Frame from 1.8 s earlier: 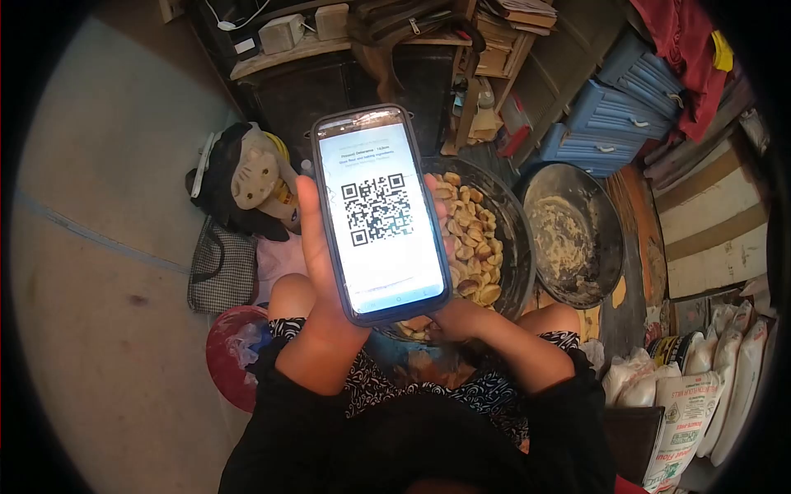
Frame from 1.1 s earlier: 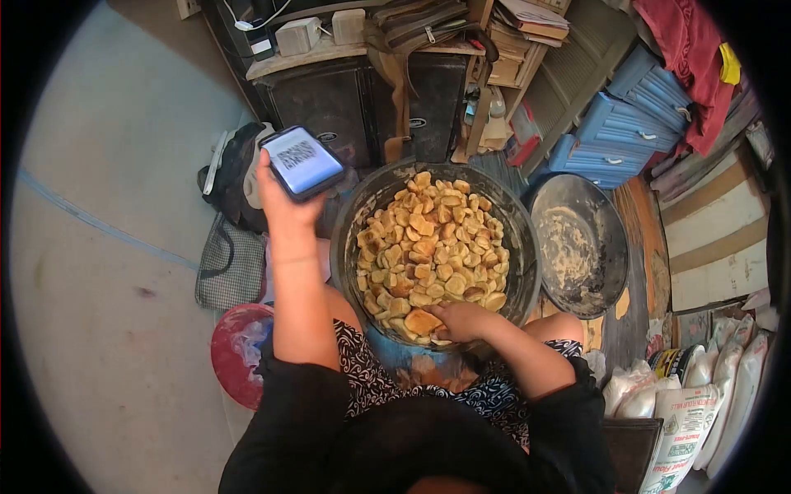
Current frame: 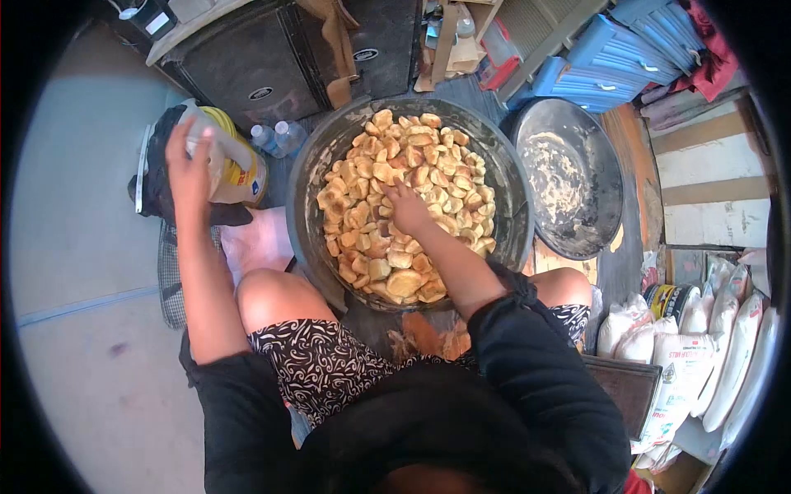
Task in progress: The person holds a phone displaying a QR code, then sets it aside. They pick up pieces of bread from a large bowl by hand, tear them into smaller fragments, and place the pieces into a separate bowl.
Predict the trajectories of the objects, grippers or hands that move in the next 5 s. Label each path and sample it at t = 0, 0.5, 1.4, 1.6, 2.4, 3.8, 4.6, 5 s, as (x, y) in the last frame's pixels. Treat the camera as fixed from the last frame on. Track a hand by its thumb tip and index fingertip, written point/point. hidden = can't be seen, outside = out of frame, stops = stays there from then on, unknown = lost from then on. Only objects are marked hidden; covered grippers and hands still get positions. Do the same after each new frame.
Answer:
small golden bread roll: (387, 184) (390, 183) (435, 207) (442, 191) (447, 203) hidden hidden hidden
left hand: (208, 130)/(193, 117) (389, 196)/(367, 159) (426, 206)/(416, 191) (430, 196)/(425, 180) (444, 207)/(443, 189) (449, 256)/(449, 231) (455, 220)/(453, 195) (437, 220)/(443, 204)
right hand: (393, 208)/(388, 185) (400, 188)/(395, 173) (454, 207)/(455, 189) (459, 193)/(465, 171) (447, 207)/(448, 182) (530, 183)/(532, 184) (457, 226)/(455, 205) (467, 201)/(462, 197)

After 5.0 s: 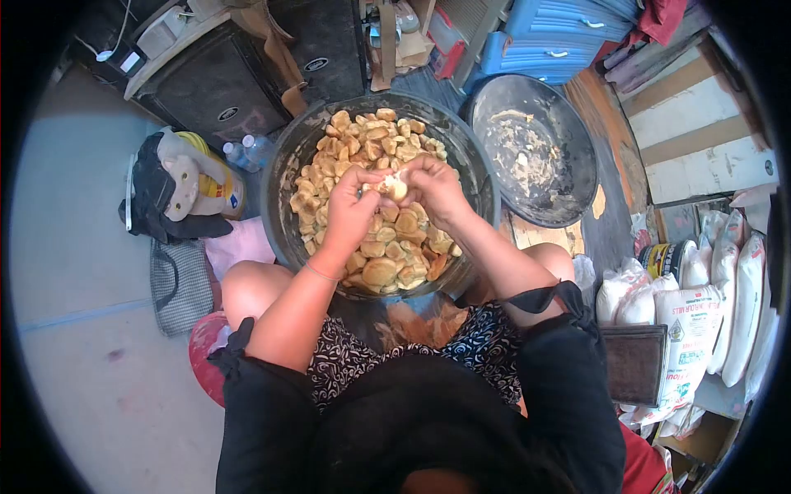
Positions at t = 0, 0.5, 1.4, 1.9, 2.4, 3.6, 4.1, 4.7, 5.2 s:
small golden bread roll: (391, 186) (391, 181) (381, 174) (383, 175) (398, 173) (523, 135) hidden hidden hidden
small golden bread roll: hidden hidden hidden hidden hidden hidden (401, 227) (396, 189) (379, 183)
left hand: (379, 193)/(382, 177) (379, 187)/(373, 174) (373, 171)/(368, 154) (358, 163)/(352, 150) (385, 170)/(388, 161) (400, 209)/(400, 179) (387, 219)/(391, 193) (378, 186)/(383, 176) (381, 184)/(379, 169)
right hand: (406, 171)/(401, 168) (394, 177)/(390, 167) (383, 174)/(385, 162) (398, 176)/(391, 163) (409, 157)/(404, 153) (528, 123)/(521, 124) (404, 235)/(409, 215) (403, 195)/(399, 179) (395, 181)/(390, 172)

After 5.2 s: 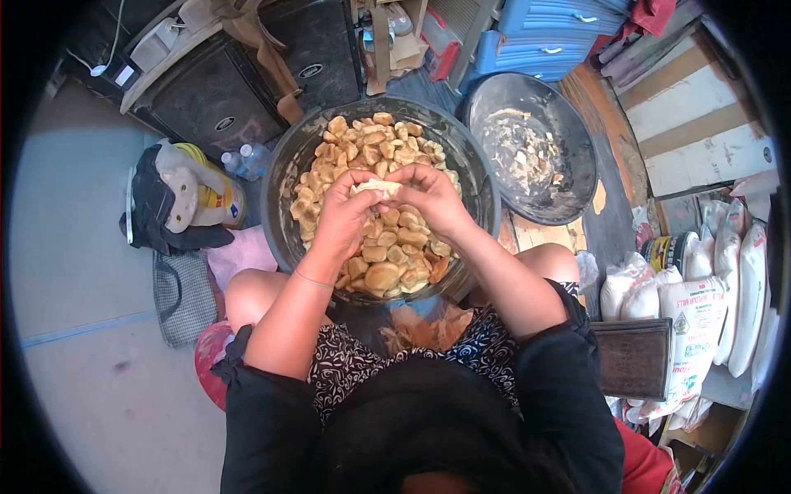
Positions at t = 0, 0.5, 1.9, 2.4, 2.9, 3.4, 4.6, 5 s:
large flat bread piece: hidden hidden hidden hidden (410, 235) (410, 206) (378, 179) (379, 190)
left hand: (379, 190)/(377, 175) (381, 180)/(379, 167) (360, 171)/(357, 151) (384, 184)/(383, 170) (379, 195)/(377, 184) (406, 227)/(391, 177) (363, 184)/(355, 161) (373, 194)/(363, 174)
right hand: (393, 187)/(388, 178) (396, 180)/(398, 162) (393, 171)/(390, 161) (492, 137)/(485, 140) (415, 239)/(415, 225) (421, 188)/(407, 178) (400, 175)/(399, 153) (398, 180)/(400, 156)

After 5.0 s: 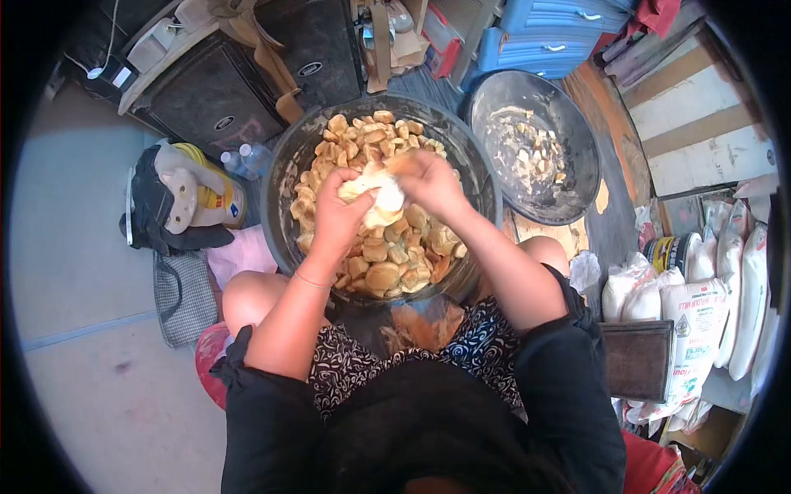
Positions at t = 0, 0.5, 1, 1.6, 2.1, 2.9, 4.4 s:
large flat bread piece: (378, 191) (369, 195) (369, 182) (366, 191) (362, 177) (353, 184) (409, 202)
left hand: (372, 195)/(361, 176) (365, 193)/(355, 178) (336, 174)/(324, 162) (361, 174)/(356, 172) (340, 159)/(330, 150) (346, 154)/(353, 152) (406, 187)/(416, 173)
right hand: (397, 181)/(399, 157) (421, 150)/(414, 142) (410, 163)/(398, 148) (389, 188)/(382, 164) (387, 175)/(387, 153) (387, 179)/(390, 151) (413, 201)/(407, 155)

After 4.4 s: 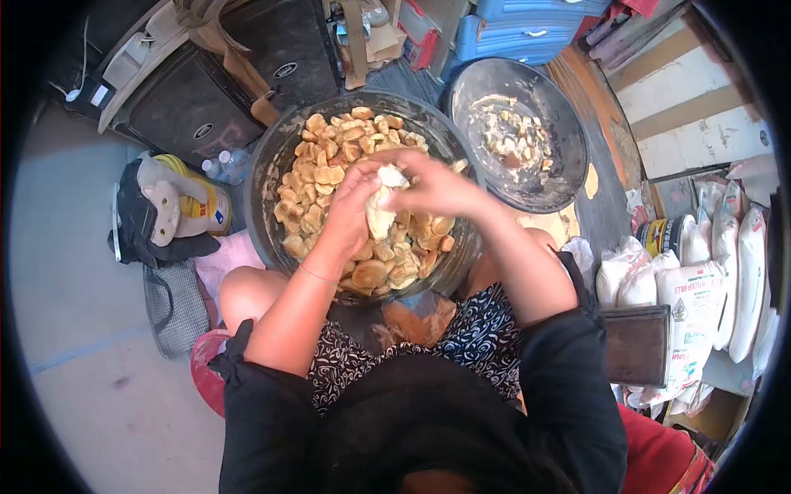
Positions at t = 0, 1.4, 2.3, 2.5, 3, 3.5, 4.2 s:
large flat bread piece: (383, 201) (365, 173) (374, 163) (422, 137) (485, 114) hidden hidden
large oval browned bun: (370, 274) (370, 274) (370, 274) (370, 274) (370, 274) (363, 278) (308, 236)
left hand: (379, 186)/(390, 171) (357, 167)/(359, 157) (355, 171)/(357, 165) (362, 179)/(363, 173) (363, 181)/(361, 164) (353, 200)/(355, 185) (349, 203)/(347, 168)
right hand: (387, 200)/(379, 153) (370, 165)/(367, 153) (365, 177)/(361, 159) (411, 154)/(408, 140) (479, 118)/(510, 90) (369, 265)/(364, 257) (362, 216)/(357, 185)

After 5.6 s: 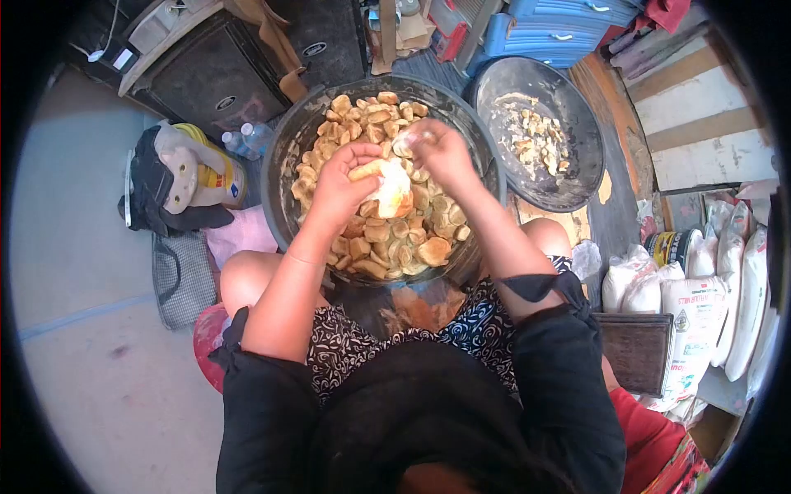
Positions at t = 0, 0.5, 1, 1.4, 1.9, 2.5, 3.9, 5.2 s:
large oval browned bun: (386, 184) (375, 171) (352, 152) (361, 152) (368, 163) (353, 150) (389, 181) (383, 157)
left hand: (377, 176)/(377, 144) (372, 171)/(362, 152) (341, 145)/(330, 130) (345, 143)/(333, 130) (380, 151)/(382, 145) (368, 144)/(371, 135) (395, 191)/(388, 183) (369, 159)/(363, 137)
right hand: (408, 138)/(407, 135) (398, 149)/(400, 142) (405, 145)/(404, 130) (396, 144)/(391, 137) (388, 142)/(381, 129) (419, 134)/(418, 114) (392, 166)/(389, 157) (397, 157)/(390, 139)

